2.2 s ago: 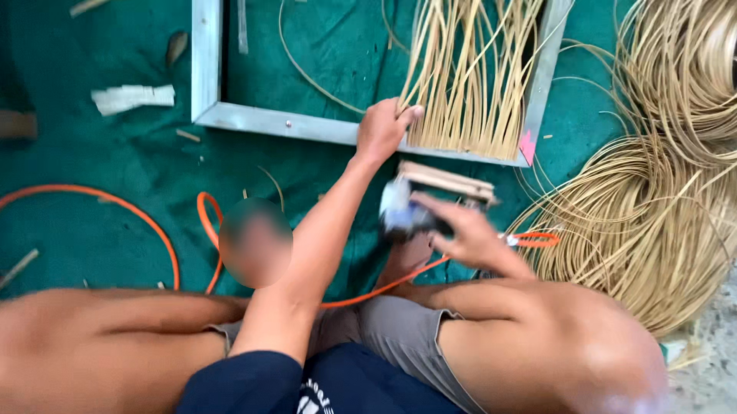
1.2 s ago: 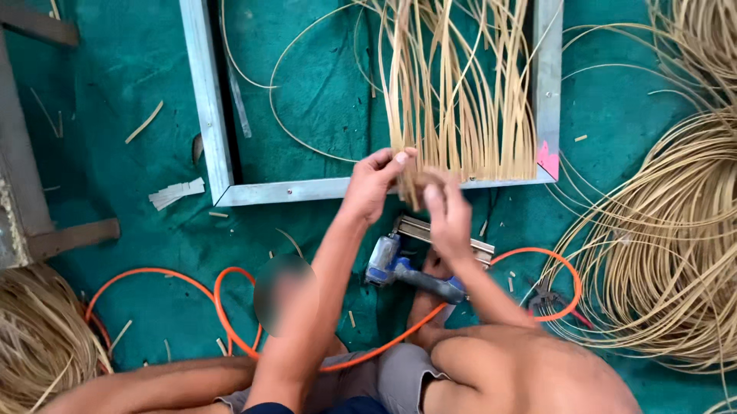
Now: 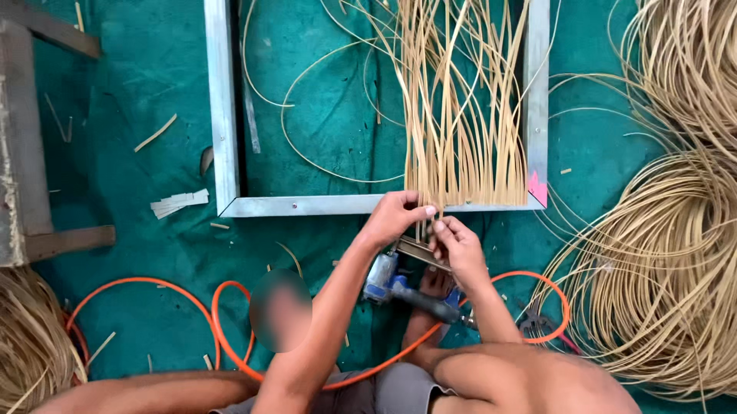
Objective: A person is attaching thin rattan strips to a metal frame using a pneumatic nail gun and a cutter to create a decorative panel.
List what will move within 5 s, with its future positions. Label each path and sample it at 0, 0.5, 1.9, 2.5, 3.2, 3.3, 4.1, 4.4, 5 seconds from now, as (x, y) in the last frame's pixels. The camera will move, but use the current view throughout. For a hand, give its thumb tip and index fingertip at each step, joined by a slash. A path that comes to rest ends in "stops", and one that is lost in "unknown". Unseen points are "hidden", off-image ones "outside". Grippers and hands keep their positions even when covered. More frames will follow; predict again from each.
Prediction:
small bunch of rattan strips: (423, 132) (424, 134) (425, 132) (426, 140) (427, 141) (426, 142) (424, 140) (414, 138) (401, 130)
left hand: (443, 212)/(428, 216) (440, 217)/(428, 219) (435, 203)/(430, 198) (440, 205)/(434, 206) (445, 216)/(433, 219) (446, 219)/(434, 223) (439, 214)/(430, 217) (435, 213)/(421, 214) (406, 194)/(399, 188)
right hand: (436, 223)/(430, 230) (436, 224)/(429, 229) (434, 228)/(425, 235) (430, 234)/(422, 241) (437, 231)/(434, 233) (438, 228)/(436, 230) (426, 228)/(428, 227) (420, 225)/(421, 225) (418, 308)/(414, 270)

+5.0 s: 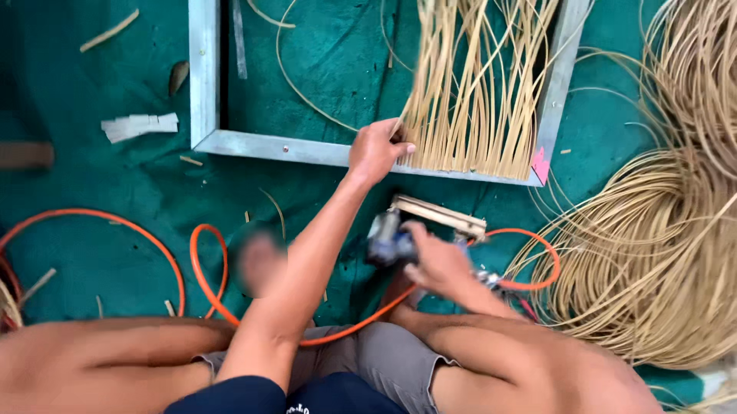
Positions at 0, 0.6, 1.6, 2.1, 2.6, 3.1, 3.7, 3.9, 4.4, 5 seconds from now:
blue pneumatic nail gun: (415, 237) (449, 172) (443, 163) (436, 161) (409, 246) (441, 234) (448, 170) (448, 170) (425, 229) (401, 251)
small bunch of rattan strips: (419, 75) (428, 72) (430, 86) (426, 82) (419, 69) (419, 73) (421, 73) stops
left hand: (412, 149)/(405, 141) (413, 151)/(404, 144) (413, 151)/(411, 133) (410, 149)/(405, 143) (388, 129)/(399, 133) (403, 133)/(399, 128) (407, 131)/(403, 126) (407, 130)/(400, 125) (409, 142)/(404, 125) (353, 186)/(378, 144)
right hand: (408, 269)/(408, 230) (429, 193)/(457, 189) (442, 186)/(470, 177) (435, 188)/(459, 177) (399, 276)/(391, 236) (443, 261)/(444, 231) (437, 192)/(464, 188) (442, 189)/(460, 180) (425, 265)/(409, 219) (392, 283)/(382, 267)

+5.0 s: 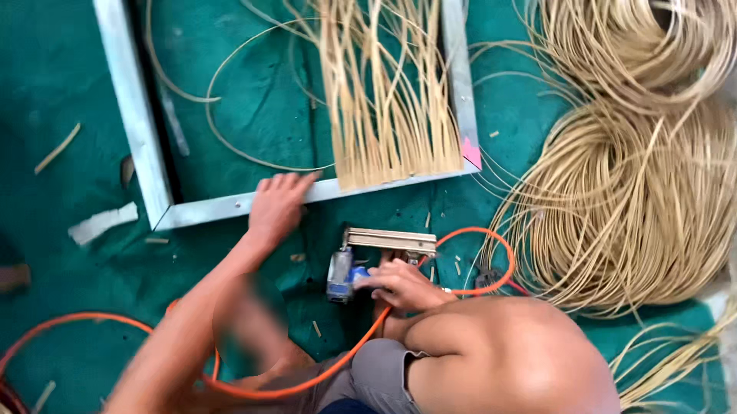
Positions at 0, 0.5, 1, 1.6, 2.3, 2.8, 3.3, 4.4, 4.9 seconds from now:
large bunch of long rattan strips: hidden outside outside outside outside outside outside (624, 329) (580, 303)
left hand: (308, 221)/(318, 177) (352, 210)/(351, 180) (349, 210)/(341, 179) (469, 270)/(472, 246) (389, 261)/(395, 248) (386, 274)/(392, 265) (407, 267)/(412, 263) (492, 310)/(499, 304) (479, 306)/(471, 277)
right hand: (368, 299)/(353, 286) (379, 269)/(373, 260) (493, 308)/(486, 295) outside outside outside (475, 403)/(517, 413) (523, 307)/(517, 312) (480, 289)/(483, 281)

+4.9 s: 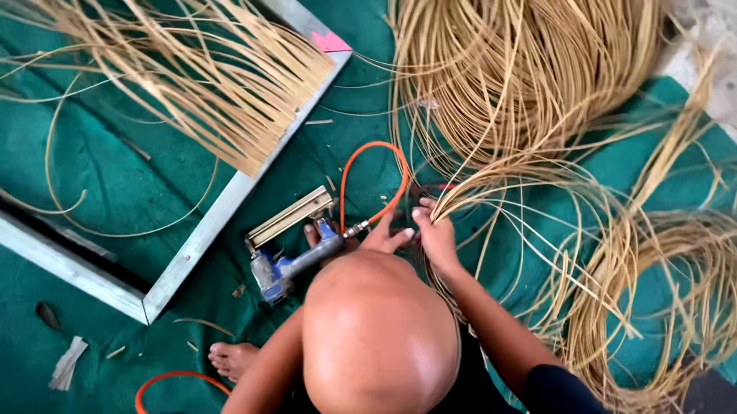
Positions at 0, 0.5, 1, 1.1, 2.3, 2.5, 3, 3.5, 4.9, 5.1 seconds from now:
large bunch of long rattan strips: (489, 178) (436, 147) (260, 123) (138, 105) (15, 191) outside (13, 216) (82, 185) (164, 132) (169, 116)
left hand: (420, 230)/(407, 205) (402, 194)/(390, 169) (281, 186)/(286, 202) (211, 165)/(235, 183) (97, 191)/(115, 178) (69, 210)/(90, 192) (85, 208)/(104, 190) (157, 184)/(172, 172) (272, 179)/(271, 168) (289, 197)/(274, 185)
right hand: (416, 213)/(419, 202) (414, 142)/(400, 157) outside/(254, 3) outside (222, 226)/(212, 223) (241, 225)/(230, 215) (250, 228)/(240, 221) (234, 165)/(208, 170) (211, 191)/(228, 174) (213, 189)/(247, 183)

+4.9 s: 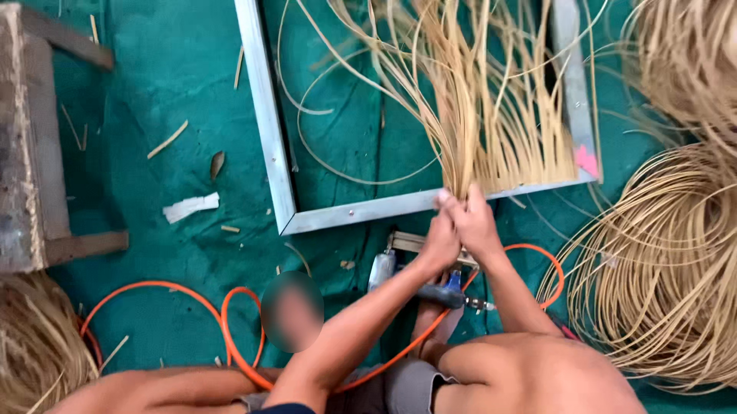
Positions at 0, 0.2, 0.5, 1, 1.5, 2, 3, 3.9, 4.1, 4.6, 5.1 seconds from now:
large bunch of long rattan strips: (457, 132) (475, 128) (481, 130) (464, 126) (488, 130) (394, 143) (453, 98) (421, 125) (405, 125) (401, 127) (424, 141)
left hand: (467, 212)/(466, 203) (466, 235)/(459, 216) (476, 231)/(465, 223) (364, 90)/(353, 40) (449, 229)/(450, 232) (453, 181)/(470, 183) (430, 150)/(400, 160) (453, 146)/(455, 155) (435, 147)/(442, 151) (432, 153)/(442, 155) (459, 171)/(467, 174)
right hand: (439, 191)/(450, 187) (444, 191)/(454, 203) (475, 182)/(459, 198) (460, 196)/(455, 202) (481, 174)/(475, 173) (447, 222)/(454, 223) (451, 117)/(440, 137) (511, 202)/(481, 186) (501, 199)/(478, 186) (459, 215)/(461, 217) (487, 194)/(485, 182)

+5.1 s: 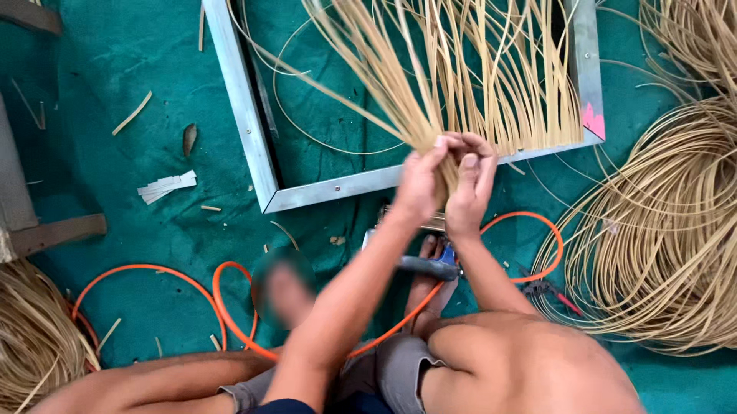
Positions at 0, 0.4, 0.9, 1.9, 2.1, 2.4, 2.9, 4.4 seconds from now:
large bunch of long rattan strips: (405, 103) (401, 108) (402, 113) (403, 122) (405, 117) (405, 121) (405, 118) (384, 109)
left hand: (447, 136)/(455, 139) (436, 168)/(431, 158) (432, 172)/(430, 166) (426, 163)/(422, 162) (430, 169)/(426, 168) (435, 176)/(429, 170) (433, 170)/(425, 161) (409, 154)/(400, 162)
right hand: (475, 163)/(474, 148) (428, 185)/(431, 184) (427, 188)/(426, 185) (435, 184)/(438, 178) (433, 189)/(433, 189) (435, 184)/(436, 189) (435, 190)/(434, 185) (428, 169)/(419, 149)

